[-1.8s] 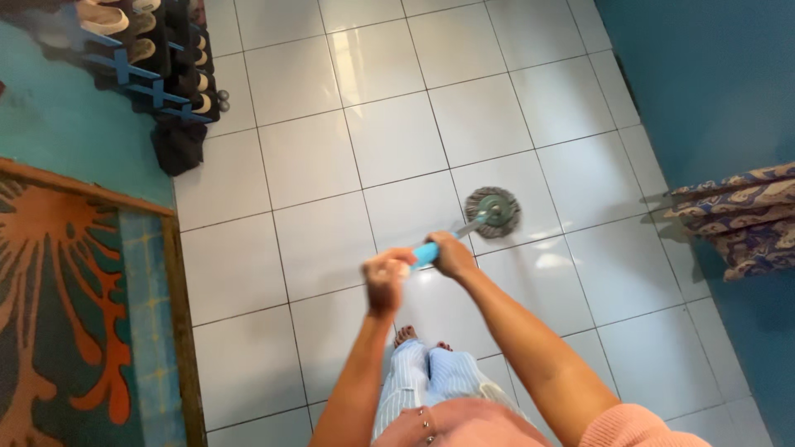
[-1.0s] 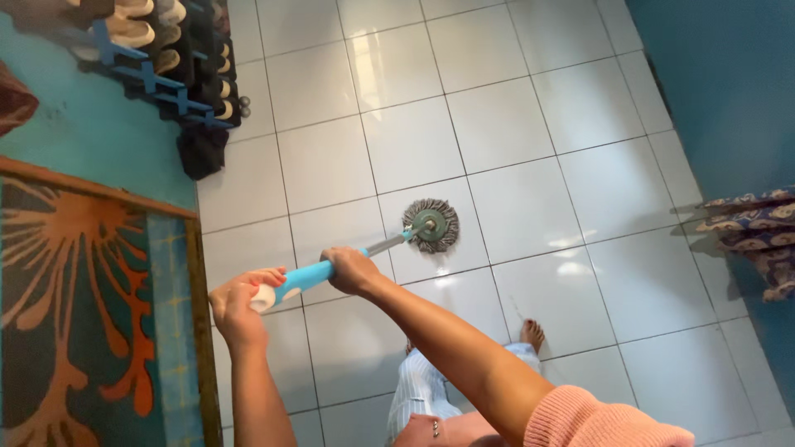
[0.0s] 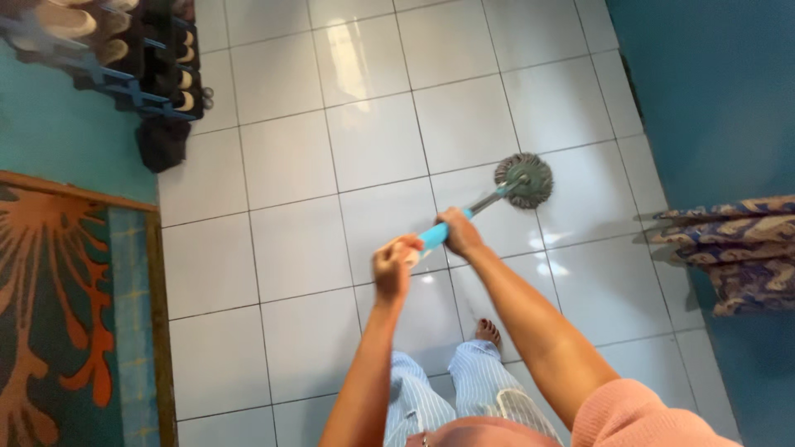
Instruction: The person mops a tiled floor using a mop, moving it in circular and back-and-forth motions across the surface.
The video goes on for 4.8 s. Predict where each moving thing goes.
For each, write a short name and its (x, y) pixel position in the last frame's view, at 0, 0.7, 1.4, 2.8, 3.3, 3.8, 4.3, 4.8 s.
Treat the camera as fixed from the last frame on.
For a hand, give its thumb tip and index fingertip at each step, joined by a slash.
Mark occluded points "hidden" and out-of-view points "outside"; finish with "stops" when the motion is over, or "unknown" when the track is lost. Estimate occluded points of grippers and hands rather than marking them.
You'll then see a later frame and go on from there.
spin mop with blue handle: (472, 211) (370, 231) (513, 210) (494, 243) (394, 277) (535, 238) (632, 227) (569, 228)
left hand: (403, 244)/(419, 244) (268, 269)/(295, 262) (454, 248)/(469, 252) (418, 271)/(434, 275) (264, 320)/(289, 313) (457, 255)/(478, 255) (577, 251)/(592, 256) (496, 252)/(514, 255)
right hand: (442, 230)/(438, 228) (333, 250)/(326, 246) (483, 243)/(479, 229) (452, 261)/(452, 254) (340, 295)/(339, 288) (481, 255)/(479, 245) (585, 249)/(582, 235) (508, 244)/(509, 238)

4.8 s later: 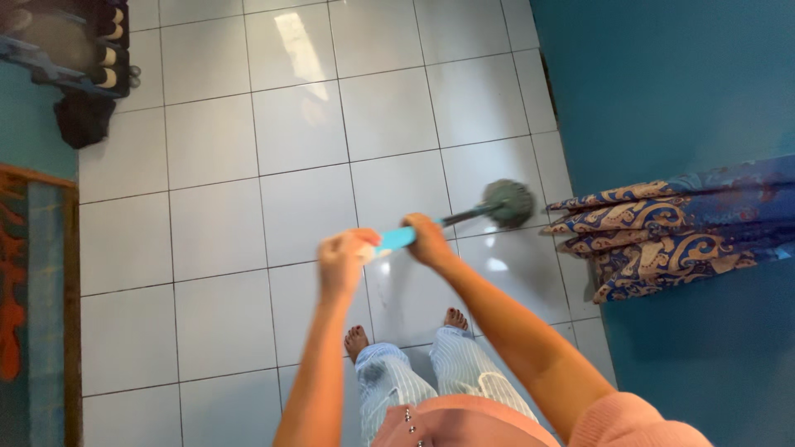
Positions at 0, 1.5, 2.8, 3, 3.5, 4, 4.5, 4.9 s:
spin mop with blue handle: (447, 221) (472, 214) (516, 150) (491, 146) (323, 143) (421, 136) (521, 147) (411, 163)
left hand: (356, 237)/(375, 241) (397, 237)/(415, 241) (469, 177)/(479, 183) (420, 168)/(433, 173) (197, 150)/(222, 149) (329, 139)/(345, 142) (452, 168)/(466, 177) (303, 168)/(325, 168)
right hand: (406, 236)/(406, 230) (435, 233)/(431, 224) (498, 188)/(491, 173) (463, 180)/(457, 170) (274, 180)/(279, 169) (374, 171)/(375, 166) (483, 184)/(481, 174) (349, 198)/(350, 187)

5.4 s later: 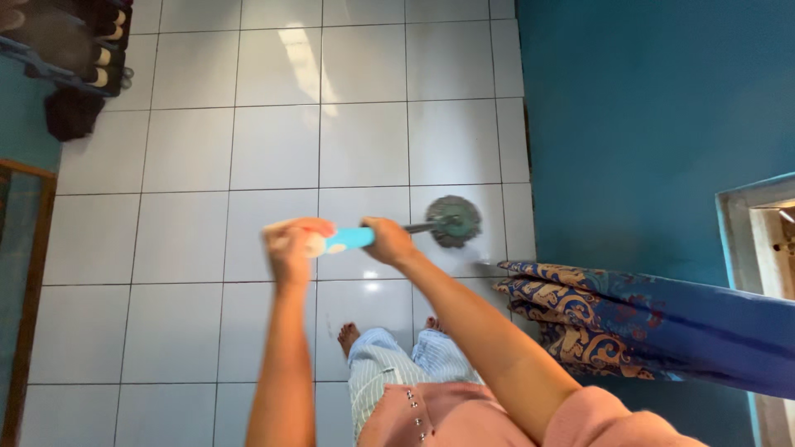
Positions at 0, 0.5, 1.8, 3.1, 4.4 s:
spin mop with blue handle: (412, 228) (437, 236) (430, 248) (359, 271) (251, 281)
left hand: (303, 231)/(325, 236) (353, 259)/(366, 265) (411, 241)/(418, 245) (257, 280)/(274, 283) (89, 293)/(122, 295)
right hand: (361, 241)/(362, 233) (404, 254)/(401, 246) (425, 246)/(420, 235) (326, 276)/(327, 267) (210, 285)/(211, 276)

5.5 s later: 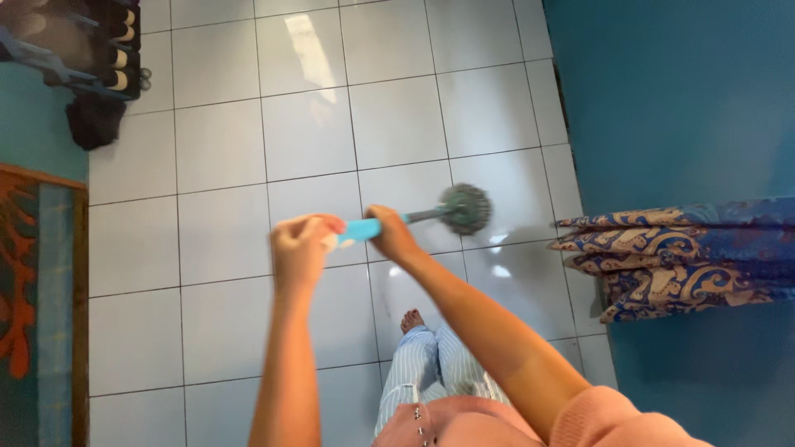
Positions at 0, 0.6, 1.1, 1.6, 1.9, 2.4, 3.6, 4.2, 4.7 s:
spin mop with blue handle: (409, 217) (448, 192) (512, 182) (377, 157) (408, 151) (537, 174) (411, 263) (459, 292) (402, 363)
left hand: (320, 230)/(339, 233) (363, 204)/(381, 206) (445, 207)/(458, 212) (293, 175)/(311, 174) (319, 156)/(341, 154) (482, 205)/(494, 207) (370, 274)/(386, 278) (371, 326)/(389, 327) outside/(302, 431)
right hand: (367, 227)/(369, 223) (408, 209)/(406, 202) (478, 207)/(474, 200) (331, 192)/(331, 183) (363, 181)/(358, 174) (503, 202)/(500, 192) (406, 262)/(405, 253) (414, 292)/(413, 288) (340, 366)/(343, 358)

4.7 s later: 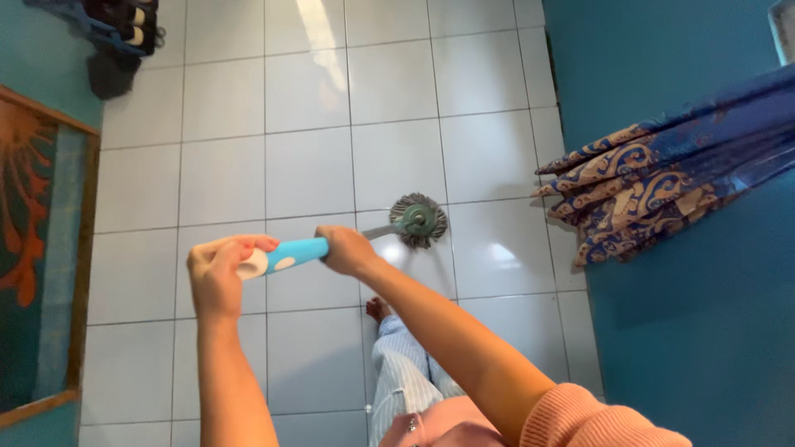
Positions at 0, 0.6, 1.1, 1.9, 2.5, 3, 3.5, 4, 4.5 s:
spin mop with blue handle: (369, 235) (504, 228) (409, 250) (371, 266) (478, 260) (367, 295) (506, 275) (448, 289) (428, 303)
left hand: (241, 254)/(269, 249) (444, 251)/(456, 254) (305, 282)/(326, 284) (252, 281)/(280, 279) (414, 285)/(426, 290) (235, 323)/(262, 318) (430, 282)/(442, 288) (355, 300)/(368, 303) (304, 323)/(329, 319)
right hand: (318, 254)/(321, 248) (475, 244)/(475, 234) (372, 263)/(370, 259) (333, 270)/(336, 263) (450, 270)/(449, 263) (312, 306)/(320, 294) (463, 281)/(467, 274) (394, 291)/(398, 286) (367, 306)/(371, 296)

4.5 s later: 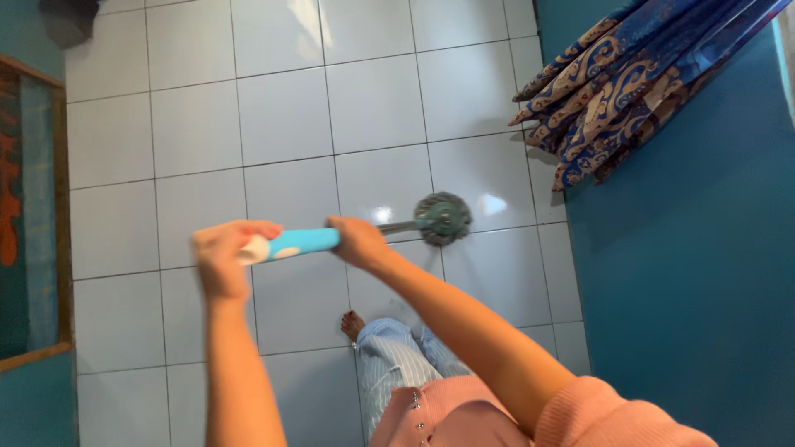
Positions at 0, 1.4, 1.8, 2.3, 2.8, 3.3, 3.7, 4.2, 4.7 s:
spin mop with blue handle: (383, 228) (350, 199) (461, 195) (352, 206) (400, 179) (450, 178) (302, 208) (304, 220) (414, 222)
left hand: (239, 237)/(269, 236) (234, 205)/(258, 205) (398, 228)/(412, 229) (232, 232)/(256, 231) (299, 196)/(322, 194) (380, 216)/(396, 216) (181, 242)/(206, 241) (181, 251)/(211, 246) (345, 248)/(360, 250)
right hand: (327, 242)/(330, 232) (317, 211)/(318, 203) (443, 219)/(439, 210) (310, 224)/(312, 218) (366, 196)/(364, 189) (426, 208)/(424, 194) (270, 236)/(272, 223) (282, 248)/(280, 233) (398, 239)/(398, 229)

